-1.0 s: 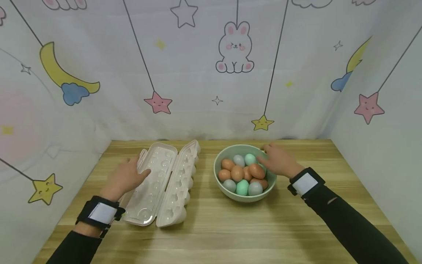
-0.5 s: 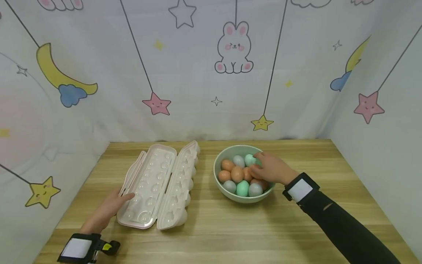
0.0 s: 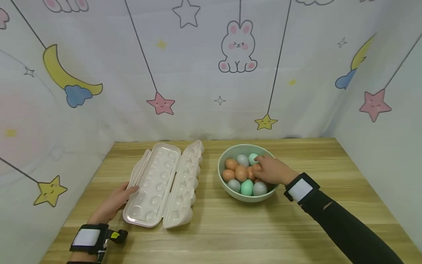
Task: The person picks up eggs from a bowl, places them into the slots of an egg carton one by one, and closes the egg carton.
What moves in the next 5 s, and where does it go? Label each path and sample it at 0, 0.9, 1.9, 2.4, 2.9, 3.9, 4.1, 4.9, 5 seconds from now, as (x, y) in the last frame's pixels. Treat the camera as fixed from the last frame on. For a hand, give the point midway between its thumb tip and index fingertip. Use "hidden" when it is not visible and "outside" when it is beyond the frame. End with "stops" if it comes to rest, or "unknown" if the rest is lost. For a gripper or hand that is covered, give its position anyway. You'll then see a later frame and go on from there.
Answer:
white plastic egg carton: (167, 186) (172, 185) (171, 195) (172, 199) (174, 200) stops
brown egg: (258, 169) (257, 169) (257, 165) (226, 160) hidden hidden hidden hidden hidden
left hand: (135, 184) (139, 175) (142, 183) (145, 190) stops
right hand: (249, 164) (247, 168) (246, 161) (217, 160) (203, 171) (201, 164) stops

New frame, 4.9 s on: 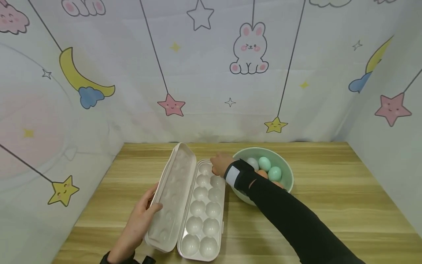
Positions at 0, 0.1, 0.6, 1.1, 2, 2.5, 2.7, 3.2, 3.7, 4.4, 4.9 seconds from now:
brown egg: hidden hidden hidden (255, 178) (255, 180) (247, 168) (239, 160) (223, 162) (209, 163) (204, 164) (206, 166)
right hand: (212, 166) (213, 166) (225, 157) (249, 174) (248, 179) (241, 173) (232, 162) (211, 162) (203, 160) stops

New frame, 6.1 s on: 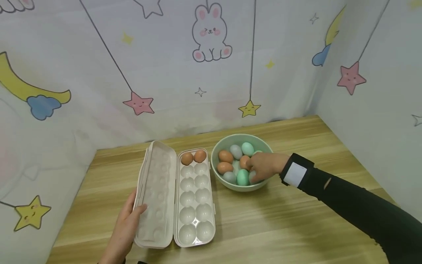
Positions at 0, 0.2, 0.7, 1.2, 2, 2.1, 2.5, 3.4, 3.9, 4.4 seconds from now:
grey egg: (254, 177) (253, 177) (252, 176) (240, 165) (198, 167) (197, 169) hidden hidden (200, 170) (200, 170)
right hand: (249, 175) (248, 176) (246, 178) (233, 167) (192, 164) (191, 165) (191, 164) (191, 166) (213, 147) (220, 159)

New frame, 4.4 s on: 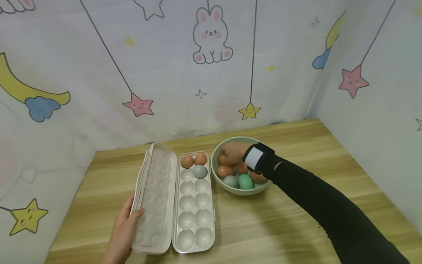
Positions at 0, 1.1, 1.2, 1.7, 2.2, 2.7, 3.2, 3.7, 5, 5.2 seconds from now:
brown egg: (224, 158) (221, 159) (221, 159) (221, 153) (209, 150) (186, 166) hidden hidden (188, 174) (188, 174)
right hand: (220, 162) (217, 159) (217, 159) (214, 151) (202, 150) (182, 166) (181, 171) (180, 173) (204, 156) (217, 154)

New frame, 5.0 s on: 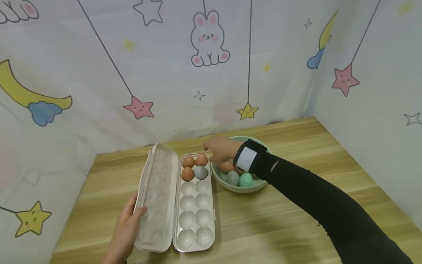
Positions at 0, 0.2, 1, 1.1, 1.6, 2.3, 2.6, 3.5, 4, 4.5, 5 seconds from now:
brown egg: (227, 166) (227, 166) (222, 167) (222, 167) (224, 161) (209, 160) (203, 170) hidden hidden (204, 185) (204, 185)
right hand: (204, 156) (216, 154) (218, 168) (218, 168) (216, 159) (201, 161) (196, 170) (196, 184) (196, 185) (201, 180) (217, 162)

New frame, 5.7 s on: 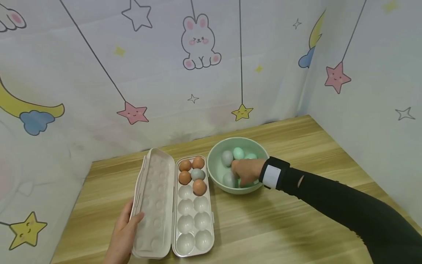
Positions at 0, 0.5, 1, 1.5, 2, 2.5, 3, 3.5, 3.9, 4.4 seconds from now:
mint green egg: (244, 183) (241, 183) (234, 178) (226, 173) (218, 168) (196, 180) hidden hidden hidden hidden
right hand: (236, 181) (235, 183) (234, 183) (229, 176) (213, 172) (190, 180) (181, 184) (178, 189) stops

